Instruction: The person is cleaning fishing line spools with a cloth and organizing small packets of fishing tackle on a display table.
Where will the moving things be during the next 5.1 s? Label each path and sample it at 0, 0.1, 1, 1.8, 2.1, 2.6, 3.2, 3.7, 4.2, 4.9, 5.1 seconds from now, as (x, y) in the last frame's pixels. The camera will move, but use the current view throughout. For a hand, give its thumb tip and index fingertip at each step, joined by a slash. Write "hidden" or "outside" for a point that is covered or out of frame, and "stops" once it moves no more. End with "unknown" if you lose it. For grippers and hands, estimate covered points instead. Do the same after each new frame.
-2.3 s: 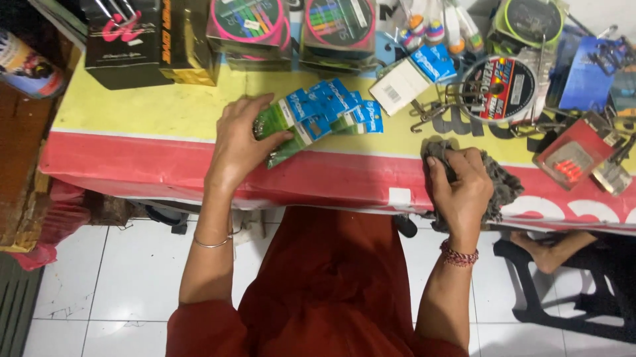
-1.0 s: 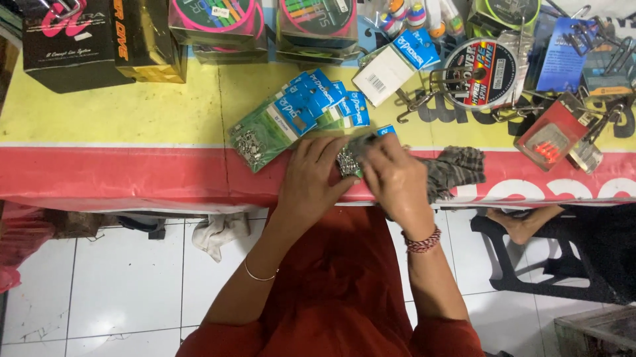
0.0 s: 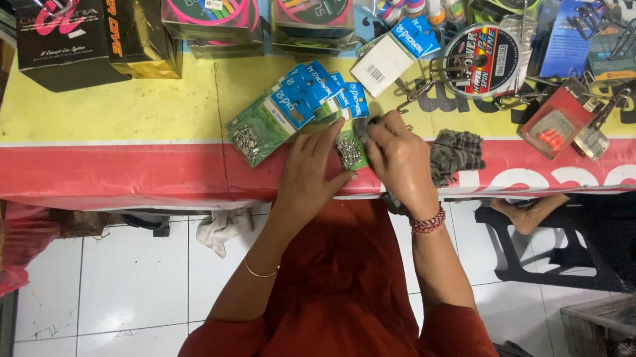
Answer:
grey striped cloth: (445, 159) (436, 155) (433, 155) (456, 157) (458, 157) (464, 159) (456, 164) (455, 168) (446, 168) (457, 164) (454, 162)
green and blue swivel packet: (360, 147) (374, 137) (374, 138) (372, 145) (369, 148) (370, 145) (372, 144) (372, 144) (374, 144) (370, 144) (368, 146)
left hand: (355, 176)/(344, 119) (353, 177)/(344, 118) (348, 178)/(338, 117) (354, 172)/(348, 136) (354, 172)/(348, 137) (353, 171)/(347, 137) (353, 173)/(348, 137) (353, 171)/(347, 136) (351, 175)/(347, 137) (352, 173)/(345, 129) (353, 173)/(346, 129)
right hand: (365, 140)/(363, 136) (349, 158)/(345, 154) (347, 160)/(338, 161) (392, 140)/(393, 135) (387, 146)/(386, 143) (400, 130)/(402, 127) (383, 157)/(382, 154) (378, 160)/(379, 159) (363, 166)/(361, 164) (391, 134)/(395, 133) (378, 140)/(379, 139)

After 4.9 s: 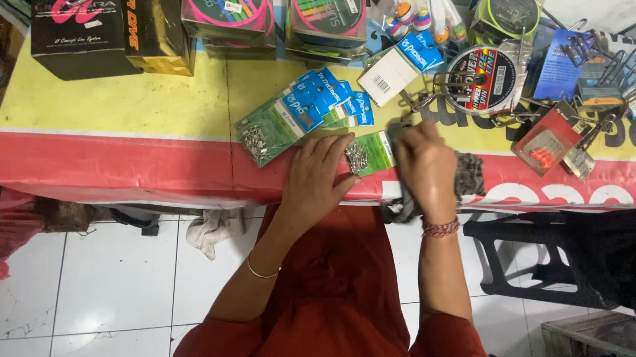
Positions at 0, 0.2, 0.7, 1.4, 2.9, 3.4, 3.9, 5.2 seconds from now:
grey striped cloth: (457, 176) (454, 173) (453, 173) (476, 174) (479, 177) (476, 180) (467, 179) (453, 175)
green and blue swivel packet: (374, 152) (372, 154) (370, 152) (379, 156) (373, 163) (378, 164) (374, 163) (366, 151)
left hand: (356, 179)/(352, 135) (357, 178)/(353, 135) (357, 180)/(353, 141) (363, 188)/(359, 158) unknown
right hand: (395, 143)/(398, 143) (382, 149)/(383, 147) (373, 159)/(372, 156) (415, 146)/(421, 143) (416, 145)/(423, 141) (417, 145)/(426, 148) (398, 144)/(403, 141) (376, 150)/(381, 150)

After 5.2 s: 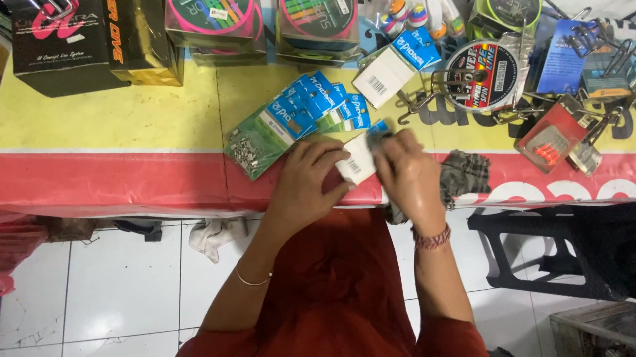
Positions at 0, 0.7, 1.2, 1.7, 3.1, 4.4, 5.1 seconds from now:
green and blue swivel packet: (363, 155) (369, 153) (367, 151) (365, 149) (376, 159) stops
left hand: (349, 185)/(350, 157) (344, 176)/(346, 171) (346, 176)/(343, 175) (359, 167)/(363, 150) (368, 179)/(363, 148) (371, 200)/(364, 146) (376, 191)/(367, 152)
right hand: (373, 153)/(378, 153) (359, 167)/(360, 168) (368, 176)/(370, 175) (372, 185)/(375, 183) (405, 139)/(404, 136) (387, 173)/(388, 171) (385, 137)/(387, 133)

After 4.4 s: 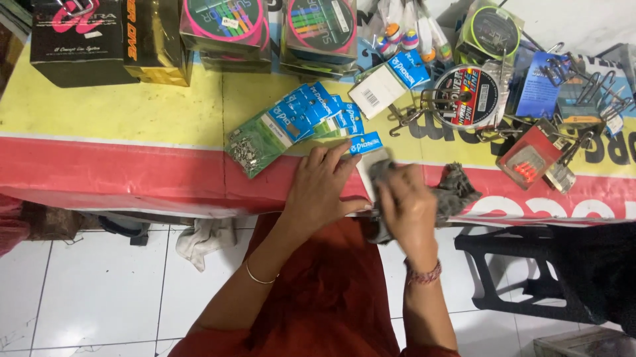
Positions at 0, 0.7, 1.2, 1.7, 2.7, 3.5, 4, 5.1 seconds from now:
grey striped cloth: (442, 196) (445, 190) (418, 191) (428, 188) (432, 187) (418, 194) (430, 184) (436, 182)
green and blue swivel packet: (373, 165) (370, 169) (374, 167) (371, 172) (386, 79) stops
green and blue swivel packet: (265, 138) (265, 138) (265, 138) (265, 138) (275, 127) (344, 171) stops
left hand: (363, 207)/(358, 154) (368, 198)/(361, 160) (362, 186)/(359, 163) (360, 175)/(367, 149) (299, 139)/(282, 104) (357, 189)/(353, 153) (357, 188)/(349, 171) (356, 189)/(349, 170)
right hand: (379, 181)/(380, 179) (379, 147)/(381, 143) (392, 147)/(396, 144) (411, 151)/(415, 152) (418, 151)/(421, 152) (401, 157)/(409, 155) (369, 153)/(372, 154) (365, 169)/(366, 172)

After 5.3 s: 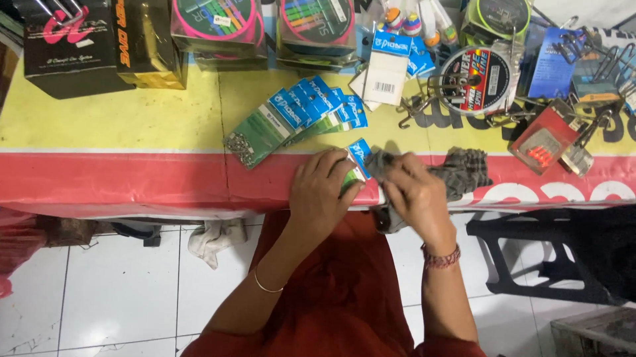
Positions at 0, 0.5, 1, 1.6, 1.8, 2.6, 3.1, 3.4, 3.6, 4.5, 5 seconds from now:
grey striped cloth: (449, 177) (428, 179) (420, 179) (413, 201) (417, 196) (416, 197) (435, 181) (437, 183) (440, 185) (419, 180) (431, 180)
green and blue swivel packet: (349, 171) (340, 170) (336, 169) (344, 170) (349, 172) (372, 164) (357, 165) (358, 166) (359, 165) (368, 158) (360, 164)
left hand: (360, 185)/(353, 166) (339, 195)/(327, 171) (347, 197)/(325, 168) (343, 200)/(328, 162) (349, 199)/(346, 160) (358, 158)/(363, 145) (359, 171)/(352, 150) (357, 172)/(351, 153) (359, 203)/(348, 170) (351, 199)/(331, 138) (359, 208)/(337, 141)
right hand: (382, 179)/(383, 182) (350, 168)/(349, 171) (347, 156)/(348, 156) (405, 173)/(408, 175) (408, 178)/(410, 180) (430, 162)/(432, 170) (378, 146)/(382, 148) (373, 177)/(375, 177) (373, 162)/(376, 162) (338, 182)/(337, 187) (360, 175)/(361, 178)

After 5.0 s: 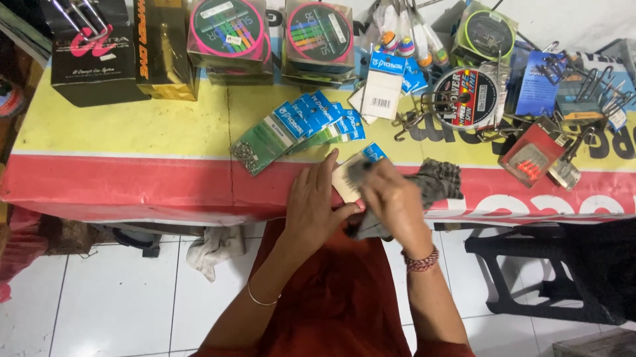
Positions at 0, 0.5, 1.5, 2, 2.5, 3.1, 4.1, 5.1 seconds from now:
grey striped cloth: (425, 188) (431, 192) (414, 202) (408, 204) (412, 199) (410, 185) (414, 204) (411, 201)
green and blue swivel packet: (358, 173) (359, 173) (358, 157) (361, 172) (351, 175) (365, 166) (379, 106) (376, 100)
green and blue swivel packet: (268, 138) (268, 138) (268, 138) (268, 138) (268, 138) (268, 138) (268, 138) (336, 170)
left hand: (357, 214)/(336, 150) (357, 210)/(342, 156) (332, 165)/(335, 166) (354, 203)/(339, 172) (353, 203)/(336, 155) (346, 203)/(334, 158) (381, 136)/(363, 104) (350, 202)/(333, 154)
right hand: (357, 183)/(358, 186) (376, 188)/(379, 187) (421, 164)/(425, 173) (410, 165)/(416, 172) (363, 164)/(365, 165) (336, 192)/(332, 190) (431, 160)/(431, 169) (428, 162)/(430, 168)

